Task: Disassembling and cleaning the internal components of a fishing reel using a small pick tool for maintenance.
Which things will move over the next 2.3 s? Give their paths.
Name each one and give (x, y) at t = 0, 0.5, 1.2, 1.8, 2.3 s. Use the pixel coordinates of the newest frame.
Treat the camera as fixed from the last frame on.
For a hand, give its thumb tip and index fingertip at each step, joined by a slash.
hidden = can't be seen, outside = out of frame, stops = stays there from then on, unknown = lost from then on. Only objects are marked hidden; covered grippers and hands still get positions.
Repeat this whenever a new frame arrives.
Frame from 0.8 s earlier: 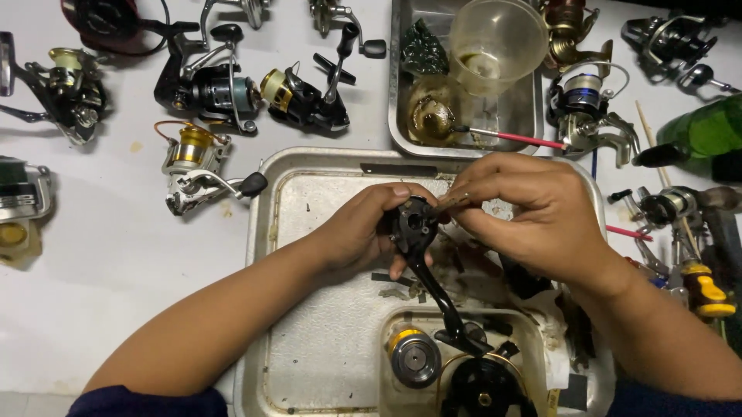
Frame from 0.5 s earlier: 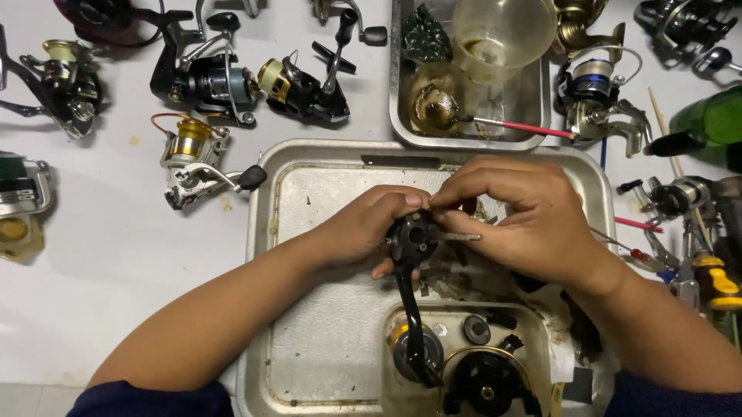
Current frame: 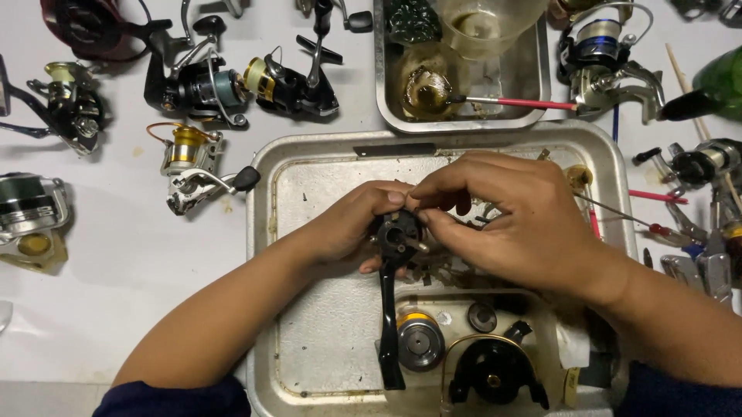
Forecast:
left hand: (403, 199)/(420, 226) (411, 202)/(426, 219) (410, 206)/(413, 230) (402, 195)/(412, 219) (397, 191)/(402, 213)
right hand: (424, 217)/(418, 196) (417, 224)/(405, 195) (423, 241)/(401, 212) (423, 235)/(405, 213) (417, 227)/(408, 190)

